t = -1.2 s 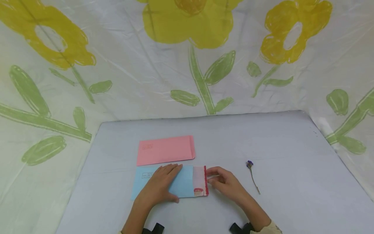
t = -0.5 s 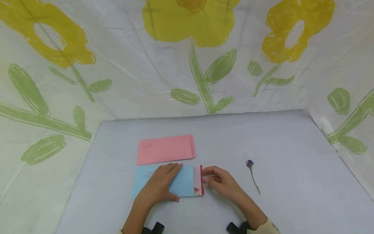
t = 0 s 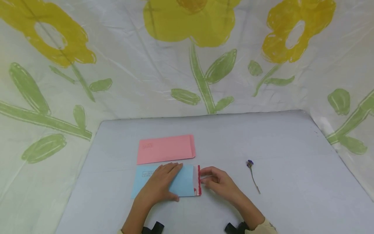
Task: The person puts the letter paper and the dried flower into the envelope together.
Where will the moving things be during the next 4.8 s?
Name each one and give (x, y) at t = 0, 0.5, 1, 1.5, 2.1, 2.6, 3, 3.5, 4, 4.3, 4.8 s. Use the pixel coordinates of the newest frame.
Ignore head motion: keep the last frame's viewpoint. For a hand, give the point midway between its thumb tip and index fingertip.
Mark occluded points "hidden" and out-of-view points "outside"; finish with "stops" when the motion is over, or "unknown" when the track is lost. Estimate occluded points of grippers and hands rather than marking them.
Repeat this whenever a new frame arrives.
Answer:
dried purple flower: (252, 174) (252, 174) (252, 174) (252, 174) (252, 174) (252, 174) (249, 167) (235, 176) (220, 171) (219, 170) (224, 172)
right hand: (200, 177) (197, 178) (194, 178) (192, 178) (194, 174) (242, 159) (243, 169) (232, 165) (228, 166) (228, 167) (234, 171)

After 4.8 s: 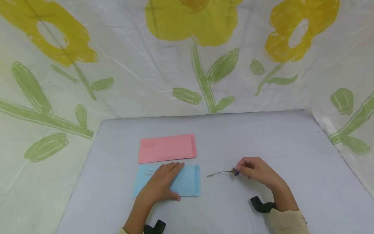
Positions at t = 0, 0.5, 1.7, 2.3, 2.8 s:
dried purple flower: (225, 172) (215, 174) (201, 176) (197, 179) (196, 180)
right hand: (235, 170) (226, 172) (206, 177) (197, 179) (194, 178)

